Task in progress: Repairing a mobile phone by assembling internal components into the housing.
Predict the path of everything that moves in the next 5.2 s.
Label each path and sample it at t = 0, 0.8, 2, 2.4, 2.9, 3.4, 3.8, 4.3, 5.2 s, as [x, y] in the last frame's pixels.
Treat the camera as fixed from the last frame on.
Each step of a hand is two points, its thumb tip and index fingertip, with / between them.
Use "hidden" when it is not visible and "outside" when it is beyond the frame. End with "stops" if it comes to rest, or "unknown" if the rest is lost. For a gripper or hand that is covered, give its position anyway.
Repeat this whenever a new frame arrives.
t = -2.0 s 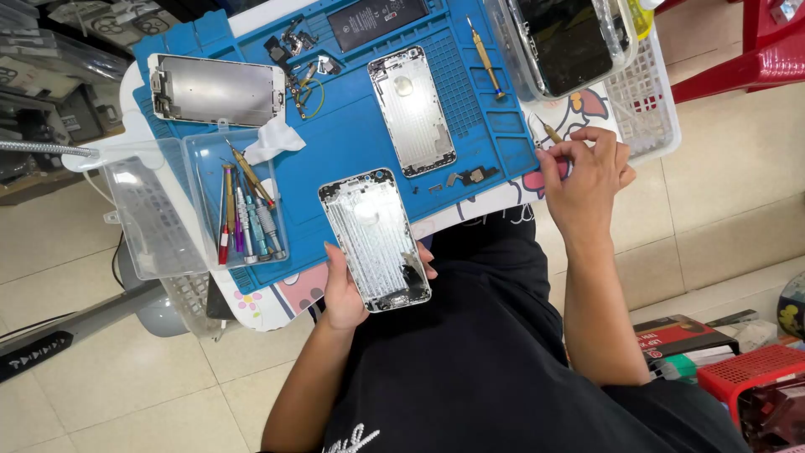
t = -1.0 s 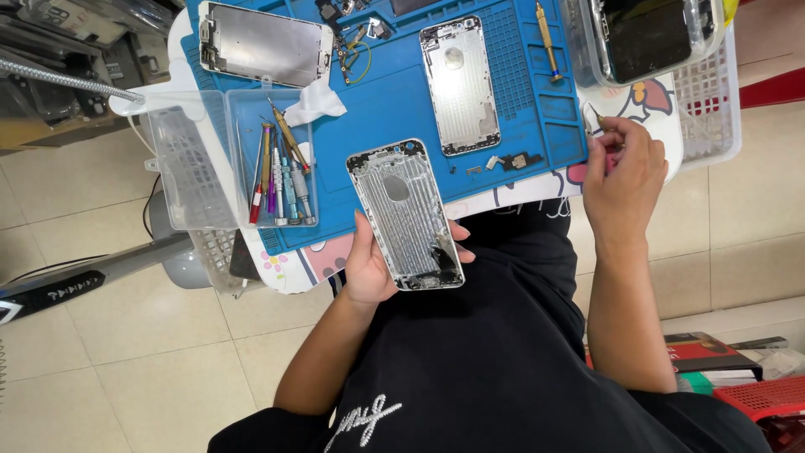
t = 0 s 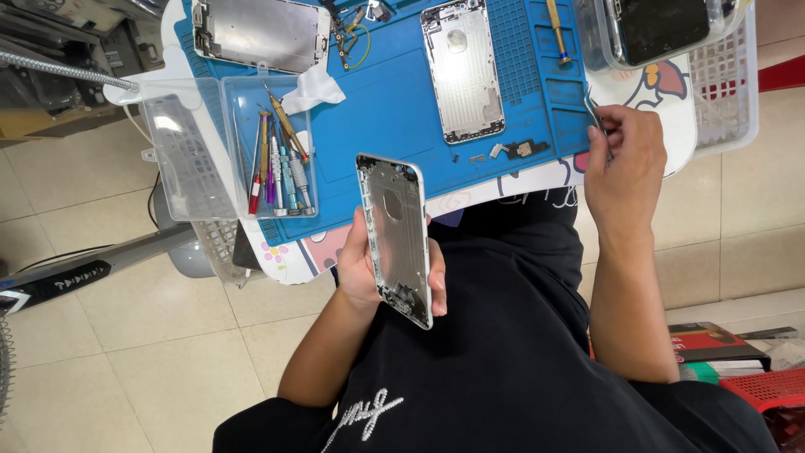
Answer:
ribbed silver phone housing: [395, 239] [461, 248] [467, 251] stops
curved metal tweezers: [599, 123] [555, 249] [432, 290] [433, 290] [444, 287] stops
black charging port flex cable: [409, 299] [462, 302] [453, 314] [453, 315] [457, 314] stops
left hand: [358, 206]/[429, 221] [410, 230]/[485, 273] [430, 238]/[467, 294] [427, 237]/[469, 291] [433, 235]/[473, 288] stops
right hand: [595, 131]/[600, 119] [551, 252]/[556, 249] [437, 304]/[428, 287] [436, 299]/[430, 288] [443, 296]/[436, 283] [441, 298]/[434, 285] [443, 293]/[437, 281] stops

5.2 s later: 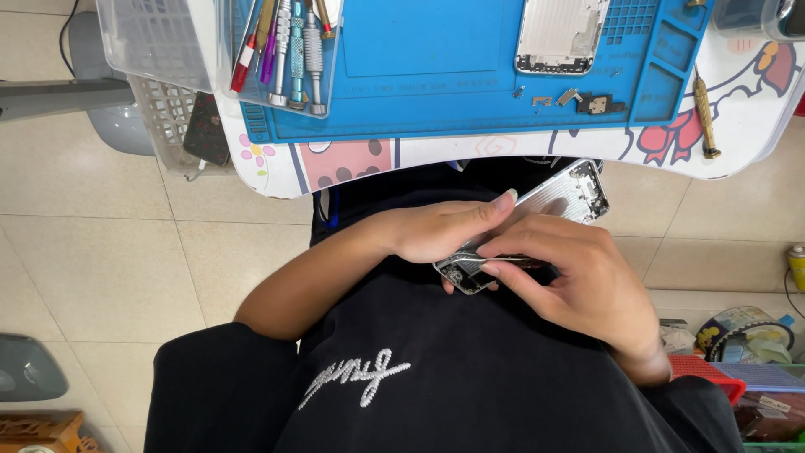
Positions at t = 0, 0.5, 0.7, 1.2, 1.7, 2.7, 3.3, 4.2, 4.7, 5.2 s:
ribbed silver phone housing: [525, 216] [524, 220] [521, 220] [502, 207] [402, 140] [405, 131] [407, 114] stops
smooth silver phone housing: [561, 25] [561, 25] [561, 25] [561, 25] [561, 25] [561, 25] [561, 25] [551, 20] [534, 138] [538, 201]
curved metal tweezers: [508, 259] [507, 264] [517, 259] [565, 254] [680, 147] [738, 137] [739, 136] [730, 116] stops
gold precision screwdriver: [703, 112] [703, 112] [703, 112] [703, 112] [703, 112] [703, 112] [703, 112] [745, 147] [700, 190] [579, 193]
black charging port flex cable: [472, 278] [471, 279] [470, 274] [499, 251] [640, 126] [666, 109] stops
left hand: [502, 191]/[506, 259] [503, 193]/[502, 270] [499, 193]/[505, 264] [471, 176]/[508, 225] [397, 143]/[413, 128] [400, 157]/[365, 166] [562, 41]/outside [527, 33]/outside [506, 141]/[524, 88] [510, 216]/[526, 160]
right hand: [492, 270]/[486, 248] [492, 270]/[486, 254] [502, 263]/[500, 249] [560, 260]/[560, 242] [694, 143]/[703, 130] [774, 132]/[794, 113] [760, 149]/[770, 144] [750, 162]/[757, 171] [718, 207]/[711, 196] [601, 223]/[594, 208]

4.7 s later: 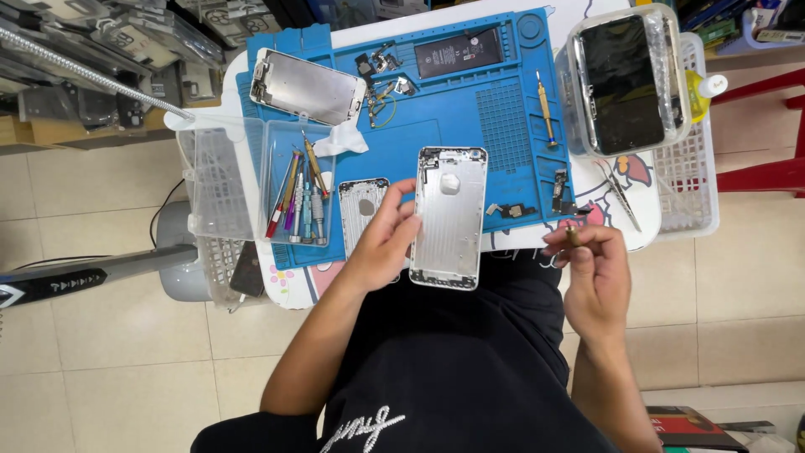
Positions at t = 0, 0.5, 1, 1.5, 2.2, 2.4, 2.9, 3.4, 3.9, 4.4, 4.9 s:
smooth silver phone housing: [449, 218] [455, 260] [431, 298] [439, 297] [437, 301] [438, 301] [439, 304] stops
gold precision screwdriver: [572, 235] [482, 250] [467, 284] [523, 285] [487, 295] [483, 293] [478, 290] [473, 279] [460, 274] [451, 272] [449, 268]
left hand: [417, 220]/[424, 186] [417, 266]/[429, 229] [371, 231]/[449, 228] [386, 236]/[451, 247] [392, 239]/[450, 256] [395, 239]/[452, 256] [395, 237]/[451, 253] [401, 237]/[459, 246] [399, 238]/[457, 249] [405, 239]/[462, 250] [407, 238]/[461, 249]
right hand: [579, 243]/[576, 237] [493, 266]/[490, 257] [484, 291]/[482, 281] [508, 302]/[514, 278] [491, 315]/[464, 286] [482, 310]/[463, 282] [472, 309]/[458, 279] [463, 283]/[468, 271] [466, 307]/[423, 264] [439, 302]/[433, 242] [452, 290]/[424, 253]

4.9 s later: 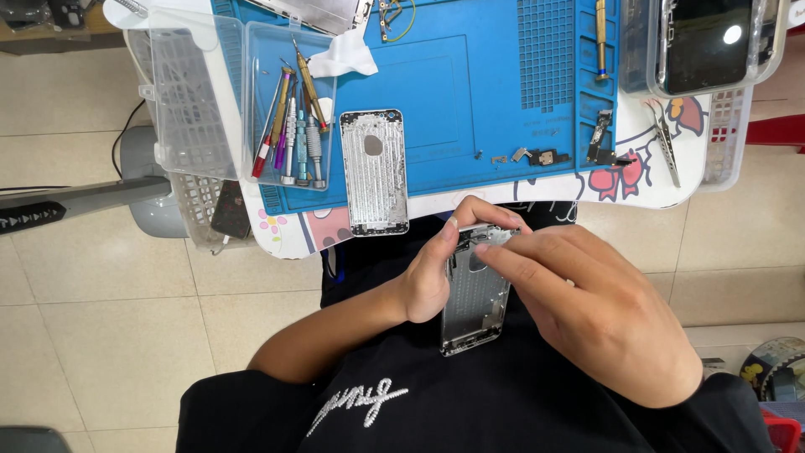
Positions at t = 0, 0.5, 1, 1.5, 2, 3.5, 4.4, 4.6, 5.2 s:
gold precision screwdriver: [503, 258] [503, 258] [508, 257] [502, 255] [506, 256] [510, 261] [545, 250] [561, 264] [551, 291]
left hand: [450, 218]/[512, 232] [449, 218]/[510, 236] [469, 241]/[519, 228] [471, 241]/[519, 229] [468, 247]/[515, 227] [465, 241]/[513, 223] [463, 248]/[506, 235] [465, 248]/[510, 231] [468, 257]/[511, 241]
right hand: [513, 289]/[486, 247] [518, 281]/[489, 250] [505, 279]/[496, 238] [535, 293]/[491, 257] [500, 279]/[495, 233] [525, 304]/[493, 269] [536, 259]/[532, 252] [541, 286]/[552, 257] [528, 305]/[512, 269]

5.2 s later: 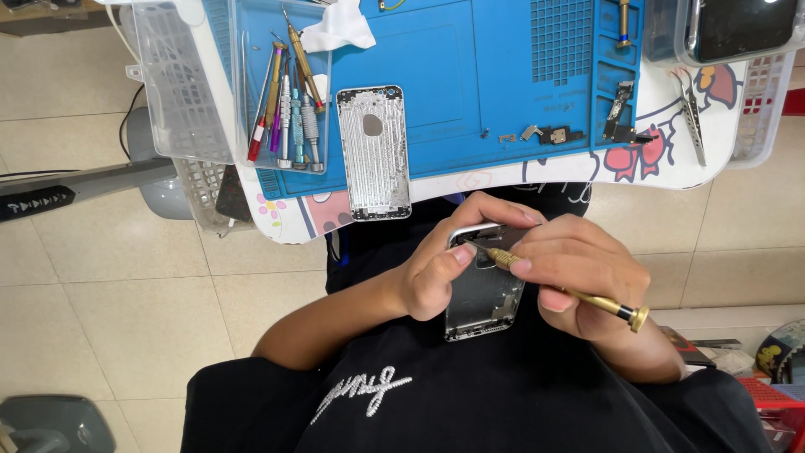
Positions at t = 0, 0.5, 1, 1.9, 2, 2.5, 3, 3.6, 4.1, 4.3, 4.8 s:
smooth silver phone housing: [485, 282] [483, 283] [484, 283] [479, 283] [480, 283] [481, 284] [482, 283] [476, 276] [468, 275] stops
gold precision screwdriver: [560, 286] [550, 275] [537, 280] [506, 254] [501, 253] [512, 258] [505, 255] [592, 203] [557, 84] [551, 88] [531, 92]
left hand: [470, 248]/[518, 229] [469, 249]/[522, 221] [472, 241]/[521, 223] [473, 238]/[524, 216] [472, 240]/[526, 217] [472, 243]/[524, 220] [474, 239]/[526, 219] [454, 226]/[507, 205] [441, 223]/[492, 205] stops
right hand: [534, 300]/[518, 261] [522, 280]/[514, 252] [506, 284]/[527, 256] [522, 284]/[516, 243] [513, 286]/[505, 252] [509, 281]/[513, 236] [537, 288]/[505, 264] [581, 213]/[597, 189] [530, 74]/[541, 65] [529, 77]/[537, 66] [524, 94]/[510, 67]

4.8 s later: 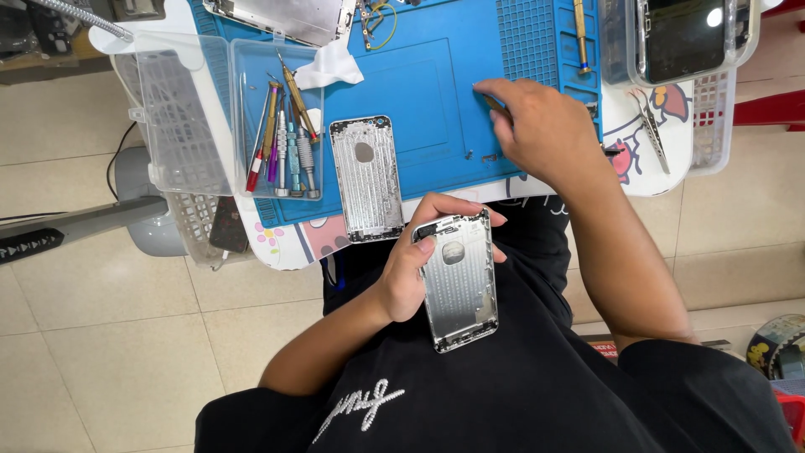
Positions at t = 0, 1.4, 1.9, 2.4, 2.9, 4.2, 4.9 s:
smooth silver phone housing: [458, 279] [467, 279] [474, 278] [473, 279] [473, 278] [471, 280] [460, 285]
gold precision screwdriver: [503, 109] [565, 198] [543, 253] [538, 250] [535, 249] [547, 245] [541, 128]
left hand: [431, 234]/[475, 214] [441, 238]/[488, 215] [461, 257]/[494, 213] [456, 256]/[492, 211] [456, 255]/[491, 212] [463, 255]/[491, 215] [455, 257]/[483, 220]
right hand: [497, 112]/[482, 88] [545, 262]/[528, 184] [512, 253]/[501, 242] [501, 248]/[493, 240] [501, 247]/[494, 238] [522, 248]/[504, 241] [528, 127]/[534, 123]

